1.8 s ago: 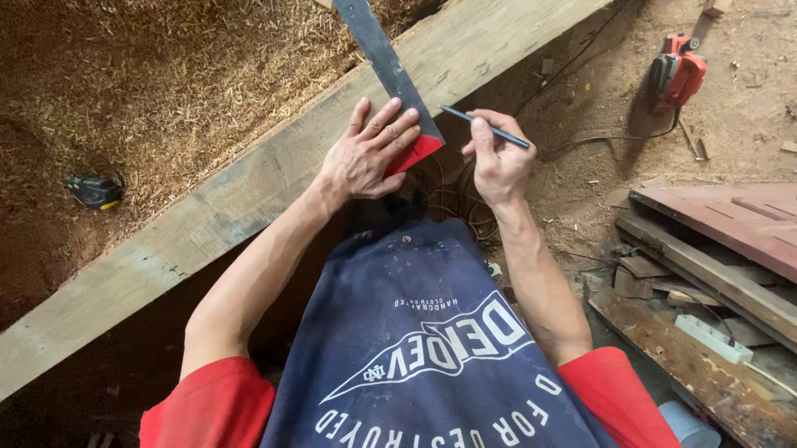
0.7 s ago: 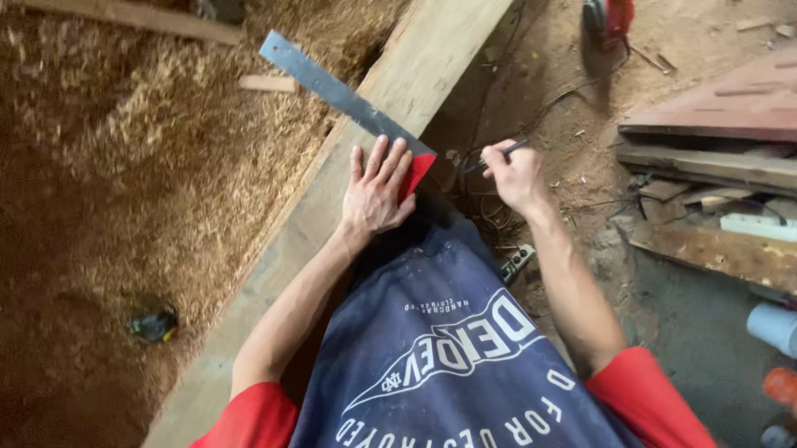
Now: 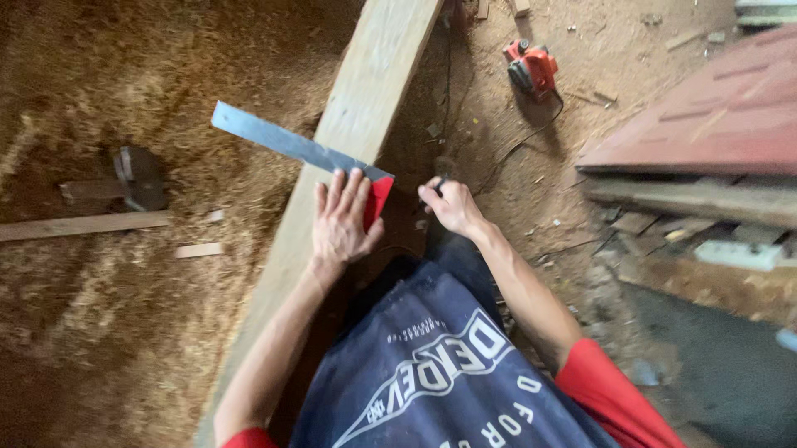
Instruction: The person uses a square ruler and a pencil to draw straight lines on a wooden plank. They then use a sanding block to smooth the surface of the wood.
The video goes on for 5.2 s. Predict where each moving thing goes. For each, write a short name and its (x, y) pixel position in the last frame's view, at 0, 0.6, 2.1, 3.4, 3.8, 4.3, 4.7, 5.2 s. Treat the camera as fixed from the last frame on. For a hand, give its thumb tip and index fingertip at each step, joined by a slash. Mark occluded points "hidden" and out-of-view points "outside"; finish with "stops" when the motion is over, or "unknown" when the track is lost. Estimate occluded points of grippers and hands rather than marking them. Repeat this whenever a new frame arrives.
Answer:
steel try square with red handle: (316, 154) (378, 24) outside outside outside outside outside outside
dark pencil: (437, 188) (523, 62) outside outside outside outside outside outside
left hand: (380, 221)/(364, 179) (434, 93)/(415, 49) (447, 55)/(431, 9) (451, 44)/(434, 3) (451, 45)/outside (451, 45)/outside (455, 36)/outside outside
right hand: (422, 189)/(425, 196) (514, 59)/(515, 67) outside outside outside outside outside outside

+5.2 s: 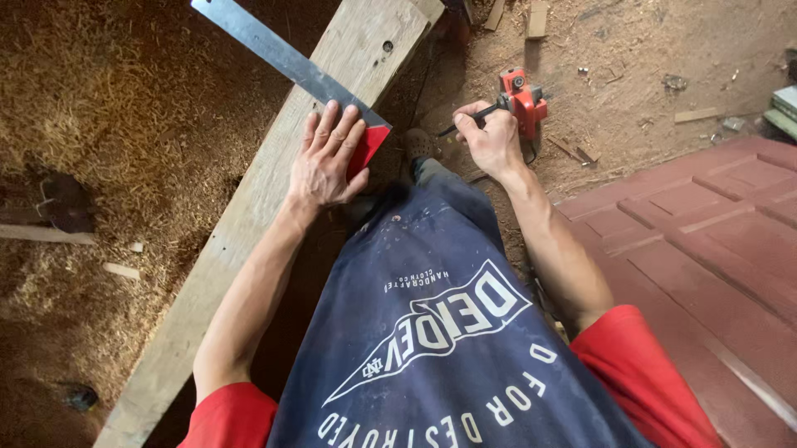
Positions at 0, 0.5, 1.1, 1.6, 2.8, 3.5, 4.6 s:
steel try square with red handle: (309, 77) (321, 60) (328, 61) (324, 58) (342, 43) (335, 32) (312, 142)
dark pencil: (471, 119) (474, 87) (380, 71) (380, 63) (464, 53) (444, 52) (329, 118)
left hand: (368, 169)/(359, 118) (377, 156)/(370, 103) (380, 155)/(374, 103) (376, 157)/(373, 104) (393, 139)/(387, 85) (392, 139)/(387, 82) (340, 197)/(329, 192)
right hand: (460, 116)/(458, 117) (463, 79)/(460, 80) (367, 64)/(364, 65) (367, 61)/(363, 58) (454, 46)/(452, 47) (429, 56)/(426, 52) (310, 105)/(306, 127)

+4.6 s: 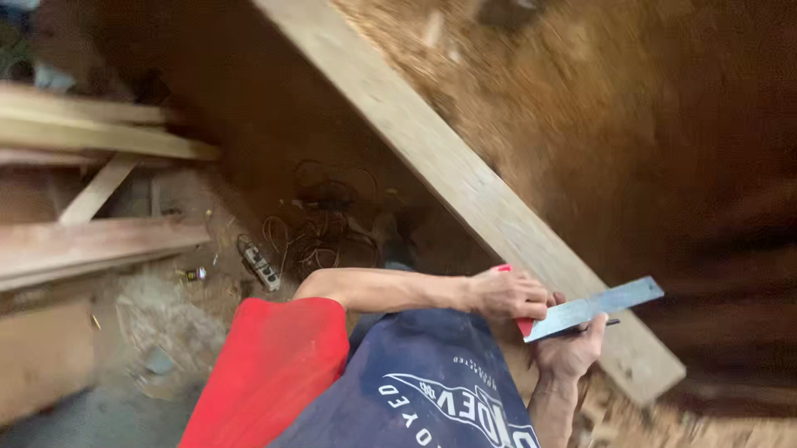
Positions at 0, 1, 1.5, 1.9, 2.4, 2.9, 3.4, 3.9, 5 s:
steel try square with red handle: (579, 311) (221, 100) (147, 51) outside outside outside (331, 131) (353, 114) (324, 80)
dark pencil: (590, 325) (356, 95) outside outside outside hidden hidden hidden hidden
long pale wooden plank: (398, 112) (398, 112) (398, 112) (398, 112) (398, 112) (398, 112) (398, 112) (328, 44) (315, 24)
left hand: (528, 317)/(539, 314) (227, 153)/(224, 145) (161, 84)/(158, 81) outside outside outside (274, 12)/outside (307, 28)/(319, 4) (286, 30)/(306, 3)
right hand: (605, 317)/(581, 299) (366, 73)/(346, 90) outside outside outside outside (346, 132)/(352, 139) (356, 79)/(351, 104) (332, 56)/(326, 73)

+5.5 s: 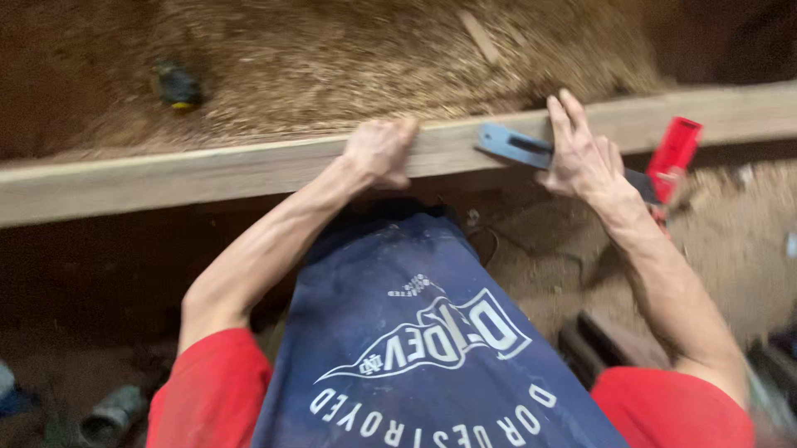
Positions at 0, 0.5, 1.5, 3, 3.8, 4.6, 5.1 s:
steel try square with red handle: (604, 168) (595, 136) (593, 142) (130, 213) (19, 312) outside outside
dark pencil: (533, 147) (531, 121) (545, 111) (217, 141) (20, 170) (159, 136) outside
long pale wooden plank: (430, 149) (383, 165) (407, 149) (142, 171) stops
left hand: (393, 174)/(401, 137) (365, 162)/(358, 129) (377, 157)/(339, 151) (223, 234)/(209, 245) (92, 296)/(87, 308) (80, 268)/(59, 264) outside
right hand: (549, 177)/(558, 99) (555, 157)/(551, 111) (552, 143)/(541, 125) (183, 101)/(196, 127) (4, 174)/outside (146, 146)/(148, 148) outside

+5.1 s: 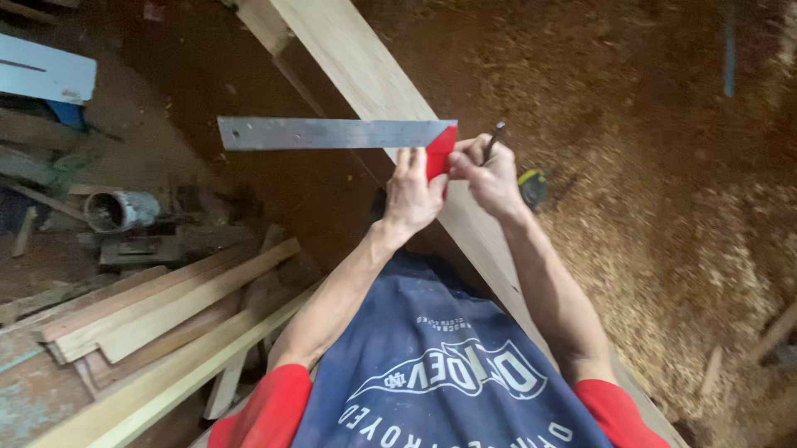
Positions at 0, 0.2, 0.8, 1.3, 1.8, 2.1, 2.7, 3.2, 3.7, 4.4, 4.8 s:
steel try square with red handle: (361, 133) (350, 76) (334, 39) (323, 10) (319, 17) (316, 17) (317, 26) (317, 35) (315, 56) outside (311, 6)
dark pencil: (491, 143) (464, 76) (408, 31) (395, 1) (395, 5) (395, 4) outside outside outside outside outside
left hand: (446, 172)/(422, 132) (431, 122)/(408, 79) (429, 61)/outside (418, 50)/outside (415, 48)/outside (415, 44)/outside (415, 55)/outside (410, 29)/outside (413, 40)/(375, 9) (402, 18)/outside (403, 25)/outside
right hand: (455, 156)/(477, 164) (426, 88)/(450, 94) (408, 42)/(414, 41) (377, 7)/(399, 13) (379, 23)/(403, 16) (378, 22)/(404, 16) (376, 18)/(403, 10) outside outside outside (382, 11)/(407, 1)

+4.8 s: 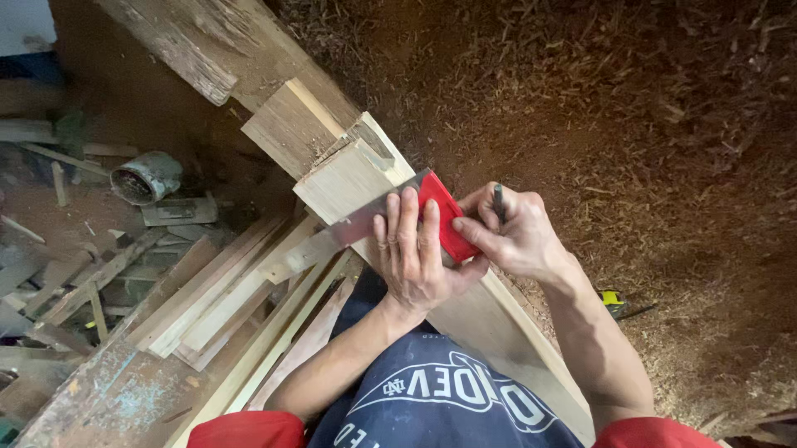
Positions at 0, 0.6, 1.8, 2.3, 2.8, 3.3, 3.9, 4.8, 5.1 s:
steel try square with red handle: (361, 224) (352, 214) (347, 216) (403, 254) (433, 311) (431, 309) (427, 306) (412, 306) (420, 307)
dark pencil: (498, 203) (497, 193) (446, 126) (544, 250) (534, 295) (538, 297) (544, 300) (463, 309) (556, 303)
left hand: (487, 248)/(425, 199) (486, 243)/(415, 188) (481, 245)/(415, 188) (490, 322)/(446, 297) (538, 327)/(493, 286) (541, 327)/(493, 287) (541, 325)/(492, 285) (539, 333)/(498, 288) (537, 323)/(491, 289)
right hand: (460, 221)/(499, 227) (451, 209)/(492, 216) (425, 133)/(451, 145) (503, 261)/(530, 266) (512, 310)/(543, 313) (508, 306)/(540, 312) (508, 305)/(541, 315) (457, 312)/(460, 304) (535, 298)/(545, 294)

